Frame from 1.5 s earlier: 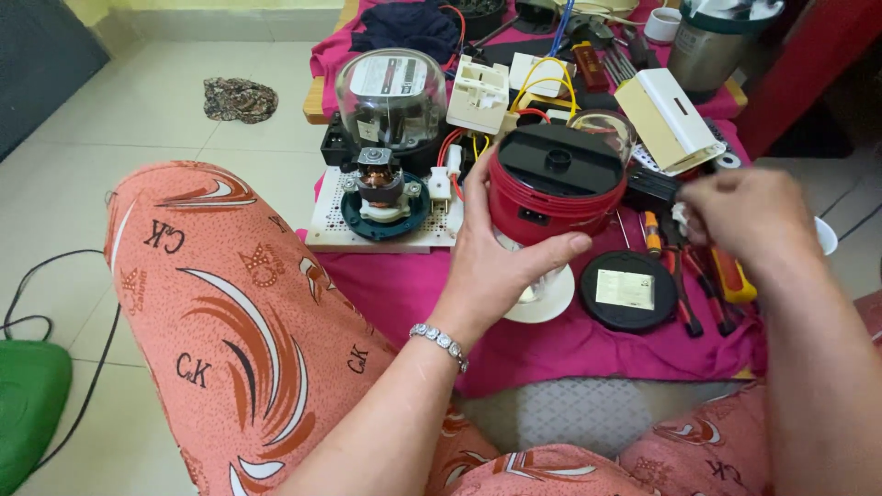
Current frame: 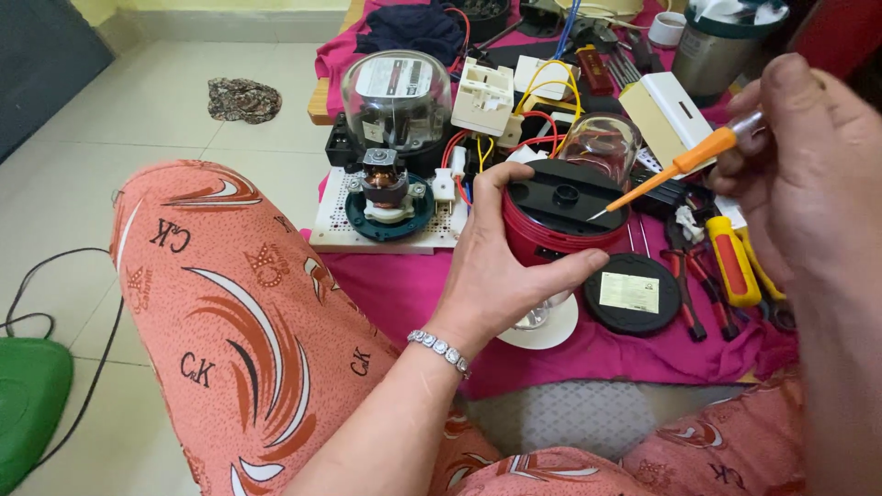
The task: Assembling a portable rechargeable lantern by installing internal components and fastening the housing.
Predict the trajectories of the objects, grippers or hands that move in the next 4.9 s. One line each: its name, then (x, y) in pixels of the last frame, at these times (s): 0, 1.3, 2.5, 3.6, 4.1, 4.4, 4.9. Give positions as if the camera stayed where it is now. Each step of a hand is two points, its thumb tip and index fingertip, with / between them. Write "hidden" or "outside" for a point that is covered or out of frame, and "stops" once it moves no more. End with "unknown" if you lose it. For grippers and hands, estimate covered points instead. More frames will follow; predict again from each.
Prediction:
red lantern with clear globe: (558, 241) (572, 239) (566, 230) (566, 232) (572, 244) (566, 256) (566, 269)
orange tester screwdriver: (706, 149) (747, 149) (666, 123) (698, 89) (707, 112) (695, 121) (682, 166)
left hand: (594, 265)/(525, 171) (619, 264)/(540, 178) (613, 255)/(529, 159) (609, 259)/(521, 144) (615, 271)/(539, 172) (537, 208)/(535, 205) (546, 195)/(542, 194)
right hand: (793, 64)/(743, 108) (801, 90)/(787, 100) (639, 125)/(639, 112) (738, 45)/(725, 39) (740, 88)/(742, 83) (727, 95)/(730, 83) (715, 140)/(690, 134)

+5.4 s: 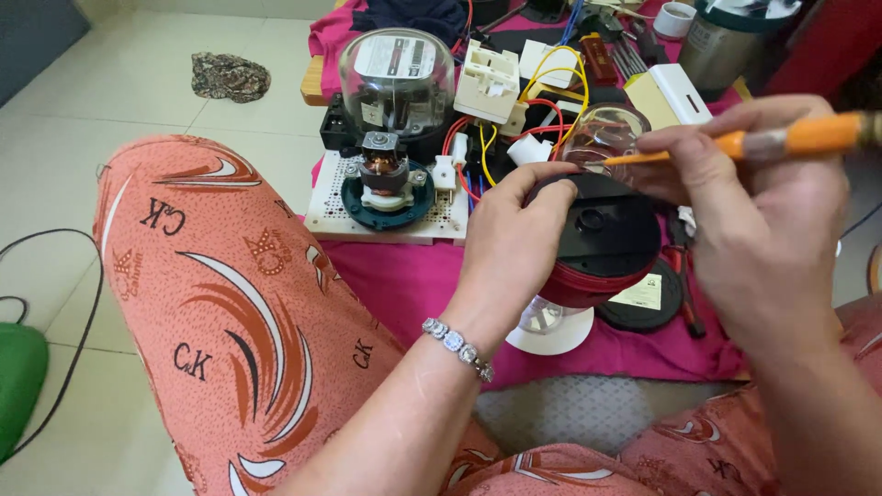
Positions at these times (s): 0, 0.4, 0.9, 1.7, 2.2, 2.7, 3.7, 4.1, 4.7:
red lantern with clear globe: (584, 265) (587, 267) (585, 263) (584, 263) (574, 266) (570, 271) (570, 212) (565, 207) (558, 209)
orange tester screwdriver: (733, 146) (718, 102) (703, 95) (733, 76) (688, 201) (689, 203) (693, 212) stops
round black base cap with label: (641, 295) (641, 295) (641, 295) (641, 295) (641, 295) (641, 295) (641, 295) (639, 285) (627, 281)
left hand: (562, 190)/(574, 176) (568, 190)/(583, 179) (558, 187)/(578, 176) (561, 182)/(580, 168) (550, 184)/(586, 173) (568, 185)/(579, 177) (583, 199)/(525, 141) (550, 171)/(536, 139) (547, 168)/(531, 138)
right hand: (691, 140)/(731, 128) (684, 108)/(697, 94) (648, 122)/(666, 106) (676, 100)/(679, 80) (689, 219)/(700, 214) (611, 192)/(577, 196) (711, 157)/(691, 164) (635, 287)/(632, 224) (628, 309)/(616, 234)

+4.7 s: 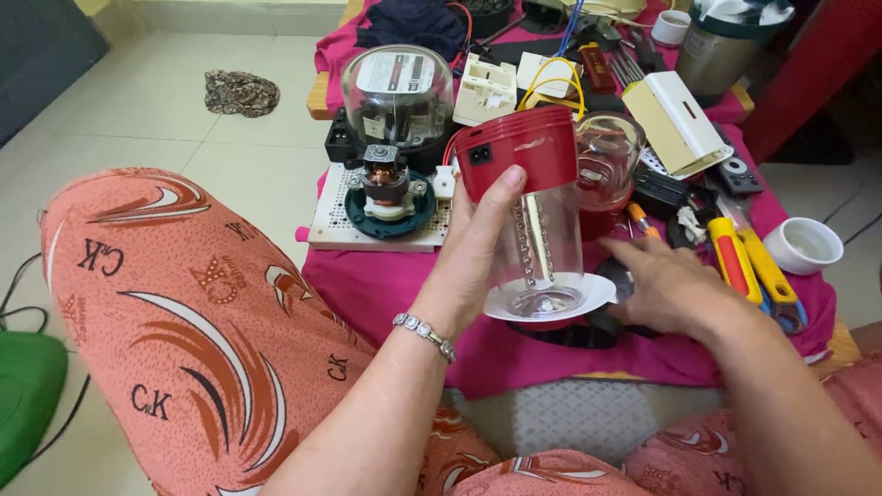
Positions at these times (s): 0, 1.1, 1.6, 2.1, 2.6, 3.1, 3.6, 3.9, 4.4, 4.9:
red lantern with clear globe: (531, 220) (553, 222) (547, 230) (544, 229) (540, 229) (536, 235) (548, 251) (545, 255) (546, 254) (582, 146)
round black base cap with label: (617, 289) (632, 205) (618, 206) (603, 211) (601, 211) (598, 220) (618, 250) (616, 251) (615, 253) (650, 229)
left hand: (511, 181)/(505, 148) (595, 283)/(554, 152) (571, 290)/(565, 167) (565, 289)/(560, 172) (564, 290)/(558, 167) (558, 295)/(560, 170) (559, 301)/(571, 183) (558, 302)/(572, 189) (562, 305)/(568, 190) (563, 221)/(513, 209)
right hand: (620, 318)/(607, 241) (635, 180)/(613, 189) (605, 217)/(585, 156) (590, 219)/(577, 164) (599, 248)/(589, 159) (592, 224)/(581, 180) (608, 202)/(575, 206) (614, 185)/(576, 209) (595, 212)/(565, 208) (682, 160)/(617, 156)

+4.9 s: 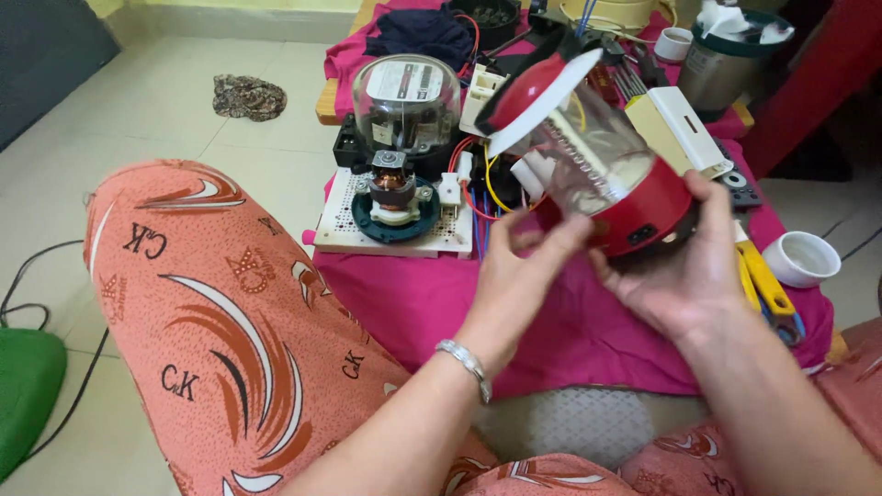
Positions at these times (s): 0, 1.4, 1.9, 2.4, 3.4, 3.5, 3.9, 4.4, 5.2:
red lantern with clear globe: (595, 158) (528, 154) (510, 157) (510, 158) (543, 117) (544, 118) (539, 149) (516, 161) (519, 187)
round black base cap with label: (661, 240) (613, 223) (565, 245) (565, 238) (634, 198) (635, 198) (609, 199) (581, 200) (607, 236)
left hand: (577, 229)/(525, 217) (531, 151)/(513, 123) (519, 156)/(501, 130) (484, 155)/(519, 145) (545, 128)/(513, 90) (540, 127)/(517, 87) (531, 118)/(552, 123) (492, 138)/(540, 142) (513, 180)/(490, 159)
right hand: (693, 175)/(628, 169) (593, 223)/(606, 157) (603, 205)/(555, 184) (633, 178)/(524, 215) (581, 237)/(672, 138) (581, 238)/(668, 137) (552, 258)/(658, 129) (558, 248)/(657, 151) (550, 271)/(620, 176)

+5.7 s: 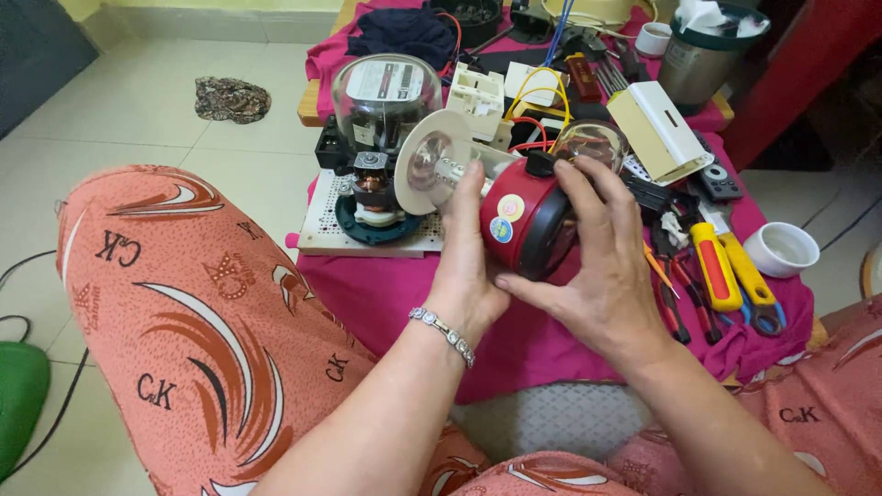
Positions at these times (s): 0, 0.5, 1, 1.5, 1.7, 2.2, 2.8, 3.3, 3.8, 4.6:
red lantern with clear globe: (493, 196) (494, 183) (484, 182) (485, 177) (492, 173) (485, 170) (497, 181) (514, 180) (517, 177) (580, 148)
round black base cap with label: (551, 234) (563, 225) (555, 225) (565, 228) (564, 250) (554, 244) (559, 253) (567, 260) (570, 263) (578, 254)
left hand: (472, 169)/(505, 170) (477, 175)/(466, 162) (476, 170)/(464, 173) (488, 172)/(448, 156) (501, 177)/(452, 145) (498, 171)/(443, 152) (498, 186)/(468, 145) (524, 190)/(478, 140) (531, 192)/(467, 137) (569, 191)/(530, 120)
right hand: (506, 280)/(563, 164) (543, 250)/(574, 175) (519, 279)/(582, 169) (537, 263)/(572, 172) (596, 202)/(538, 191) (588, 213)/(536, 194) (612, 196)/(508, 247) (613, 198)/(521, 220) (606, 195)/(532, 197) (597, 208)/(552, 204)

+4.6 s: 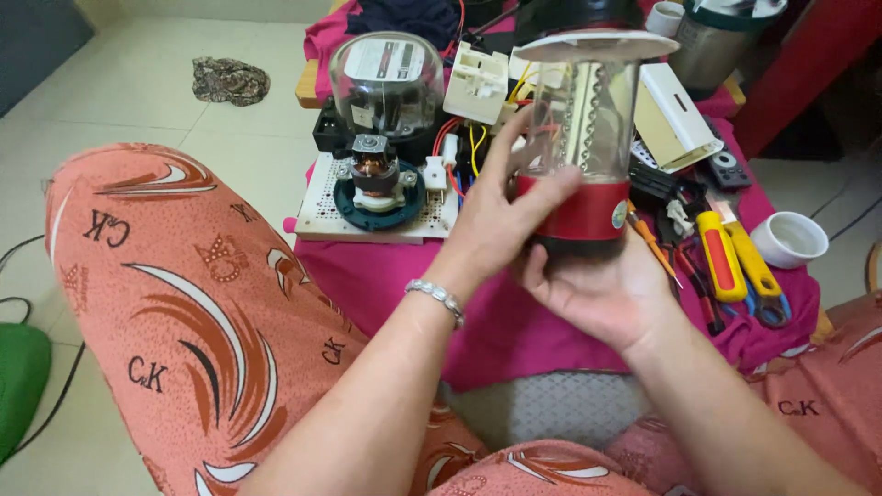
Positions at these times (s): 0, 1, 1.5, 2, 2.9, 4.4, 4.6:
red lantern with clear globe: (584, 138) (622, 119) (534, 149) (559, 166) (515, 159) (513, 178) (513, 175)
round black base cap with label: (580, 247) (615, 211) (572, 250) (589, 270) (579, 230) (569, 217) (573, 214)
left hand: (572, 182)/(533, 109) (558, 192)/(561, 138) (541, 183)/(517, 132) (588, 212)/(524, 134) (565, 138)/(491, 150) (494, 160)/(510, 168) (502, 163)/(511, 168)
right hand: (601, 200)/(554, 196) (686, 164)/(569, 176) (628, 180)/(521, 205) (630, 193)/(560, 195) (609, 159)/(578, 170) (555, 228)/(599, 178) (532, 257)/(606, 157)

